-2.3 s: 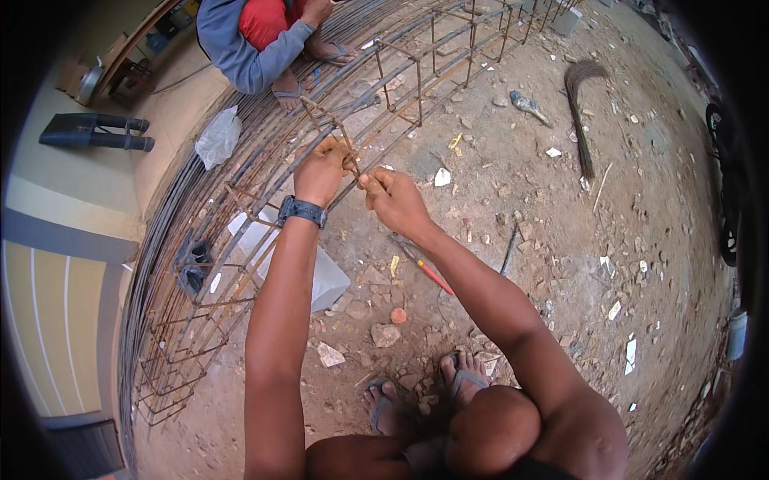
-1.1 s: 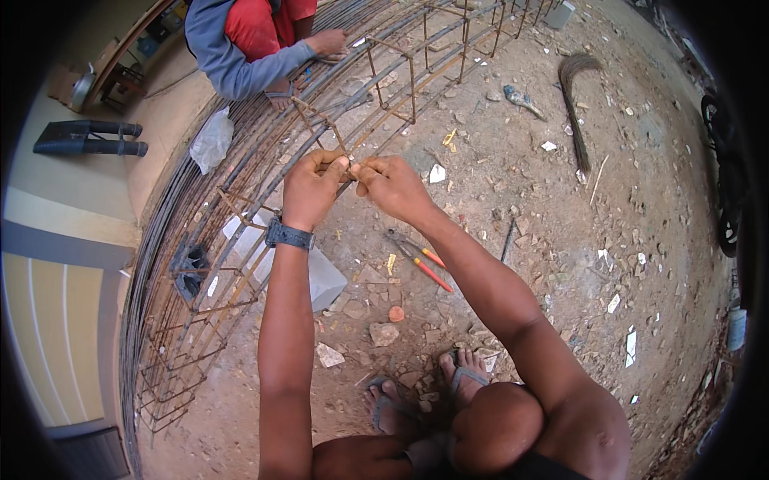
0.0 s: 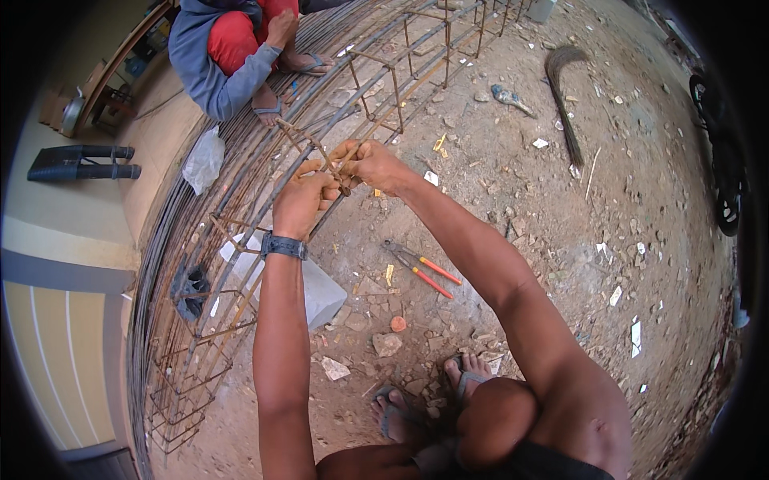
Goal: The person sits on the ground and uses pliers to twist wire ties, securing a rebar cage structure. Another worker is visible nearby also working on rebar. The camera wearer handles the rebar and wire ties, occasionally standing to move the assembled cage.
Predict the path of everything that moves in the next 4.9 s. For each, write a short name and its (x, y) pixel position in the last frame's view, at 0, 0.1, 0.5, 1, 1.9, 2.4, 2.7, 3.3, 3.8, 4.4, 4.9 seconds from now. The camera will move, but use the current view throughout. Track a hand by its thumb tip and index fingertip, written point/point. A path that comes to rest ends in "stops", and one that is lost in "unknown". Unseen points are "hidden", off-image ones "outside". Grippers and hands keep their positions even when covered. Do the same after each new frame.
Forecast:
orange-handled pliers: (418, 264) (418, 264) (418, 264) (418, 264) (418, 264) (418, 264) (418, 264) (421, 264) (398, 225) (396, 215) (392, 218)
left hand: (329, 171)/(328, 172) (328, 169)/(329, 173) (333, 173)/(332, 168) (334, 172)/(334, 170) (330, 177)/(328, 172) (333, 176)/(335, 170) (334, 177)/(335, 170) (331, 179)/(332, 174) (334, 178)/(335, 170) (338, 182)/(335, 172) (342, 187)/(336, 173)
right hand: (331, 168)/(332, 166) (331, 164)/(331, 163) (348, 153)/(348, 149) (357, 180)/(353, 174) (345, 177)/(344, 188) (346, 186)/(351, 174) (345, 181)/(355, 175) (415, 273)/(420, 272) (407, 227)/(387, 207) (399, 211)/(386, 199) (395, 212)/(388, 208)

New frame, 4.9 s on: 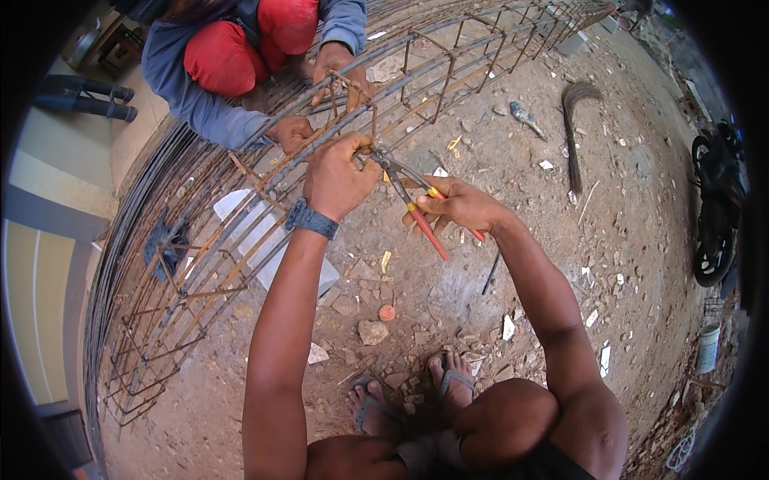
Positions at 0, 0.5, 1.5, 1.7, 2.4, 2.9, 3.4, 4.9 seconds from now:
short wire tie: (371, 150) hidden hidden hidden (371, 156) (369, 154) (374, 173) hidden
left hand: (370, 161)/(366, 145) (380, 154)/(379, 142) (391, 159)/(388, 146) (364, 195)/(352, 148) (177, 297)/(165, 292) (179, 294)/(166, 289) (201, 299)/(179, 298) (403, 224)/(414, 235)
right hand: (418, 196)/(407, 192) (423, 213)/(413, 211) (449, 217)/(458, 184) (422, 214)/(436, 189) (432, 248)/(419, 239) (420, 222)/(421, 230) (406, 238)/(411, 236) (437, 234)/(435, 260)

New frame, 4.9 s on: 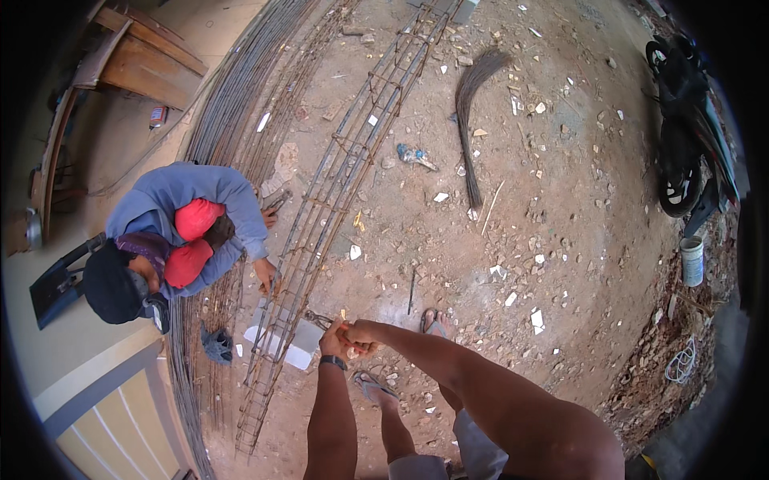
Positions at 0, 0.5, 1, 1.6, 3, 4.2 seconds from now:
orange-handled pliers: (333, 326) (332, 326) (324, 343) (330, 311) (547, 245) (516, 152)
bundle of tie wire: (463, 122) (463, 122) (463, 122) (463, 122) (463, 122) (480, 81)
left hand: (335, 319)/(343, 322) (335, 316)/(343, 321) (325, 340)/(313, 338) (314, 347)/(284, 318) (475, 295)/(465, 288) (477, 190)/(480, 211)
right hand: (344, 340)/(350, 346) (351, 333)/(356, 325) (324, 365)/(327, 366) (334, 327)/(334, 326) (541, 256)/(541, 264) (489, 145)/(494, 157)

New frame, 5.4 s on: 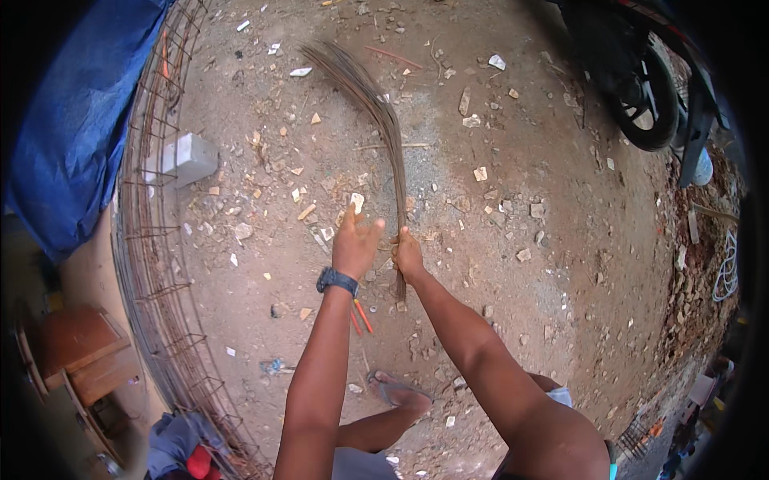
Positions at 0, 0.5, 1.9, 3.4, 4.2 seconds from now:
bundle of tie wire: (392, 138) (408, 163) (412, 172) (425, 174) (423, 172)
left hand: (382, 218)/(350, 201) (441, 246)/(452, 242) (463, 266)/(439, 250) (479, 277)/(466, 266) (475, 257)/(470, 263)
right hand: (400, 226)/(391, 241) (450, 243)/(452, 239) (473, 286)/(473, 284) (476, 274)/(473, 278) (655, 431)/(650, 432)

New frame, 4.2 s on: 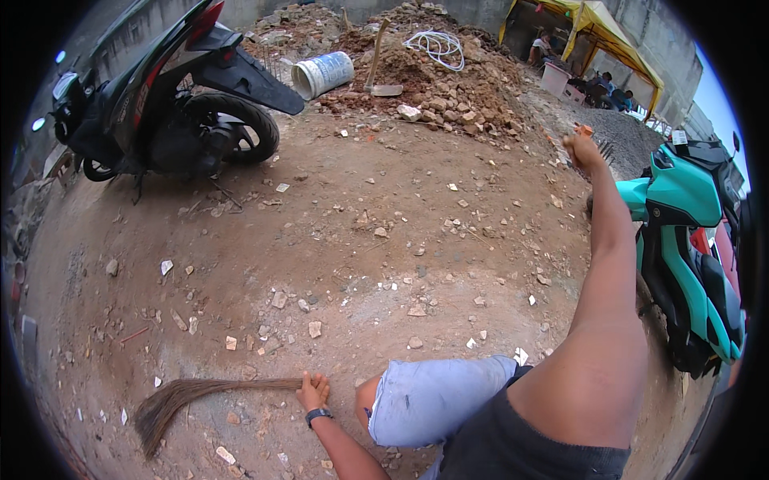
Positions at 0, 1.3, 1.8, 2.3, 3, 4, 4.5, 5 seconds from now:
bundle of tie wire: (210, 385) (162, 426) stops
thin wire strand: hidden (219, 362) (165, 413) (165, 472) outside outside outside outside
left hand: (302, 371)/(311, 376) (243, 375)/(245, 372) (165, 430)/(167, 428) outside/(175, 478) outside outside outside outside
right hand: (567, 142)/(568, 149) (218, 369)/(202, 353) (170, 388)/(133, 383) (171, 454)/(159, 464) outside outside outside outside

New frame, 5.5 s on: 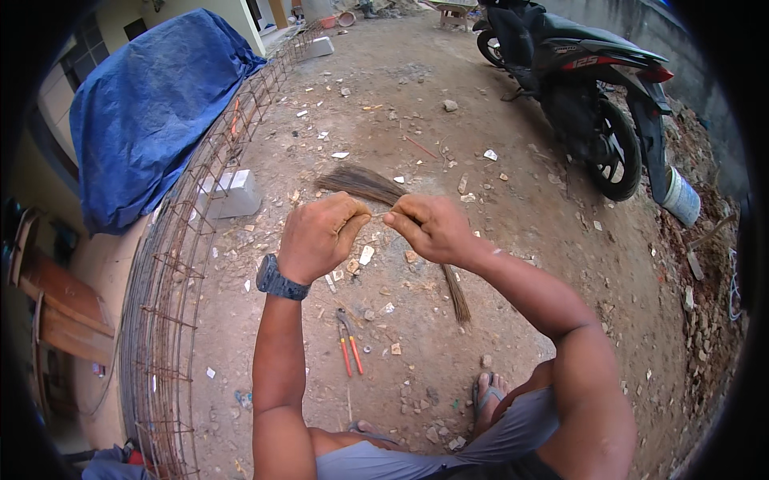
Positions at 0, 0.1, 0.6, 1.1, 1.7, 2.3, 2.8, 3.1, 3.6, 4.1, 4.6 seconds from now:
thin wire strand: (376, 216) (381, 216) (383, 207) (389, 181) (349, 271) (349, 371) (346, 411) (339, 412) (354, 390) stops
left hand: (367, 219)/(364, 216) (367, 218)/(365, 214) (367, 210)/(365, 206) (367, 191)/(365, 191) (328, 291)/(325, 285) (335, 390)/(332, 390) (341, 431)/(338, 430) (341, 421)/(338, 422) (336, 437)/(313, 444) (322, 410)/(296, 412) (326, 405)/(311, 413)
right hand: (391, 220)/(402, 223) (392, 212)/(400, 230) (397, 204)/(409, 212) (409, 185)/(413, 173) (362, 266)/(376, 277) (361, 360)/(365, 355) (356, 405)/(352, 396) (346, 410)/(341, 405) (358, 388)/(362, 390) stops

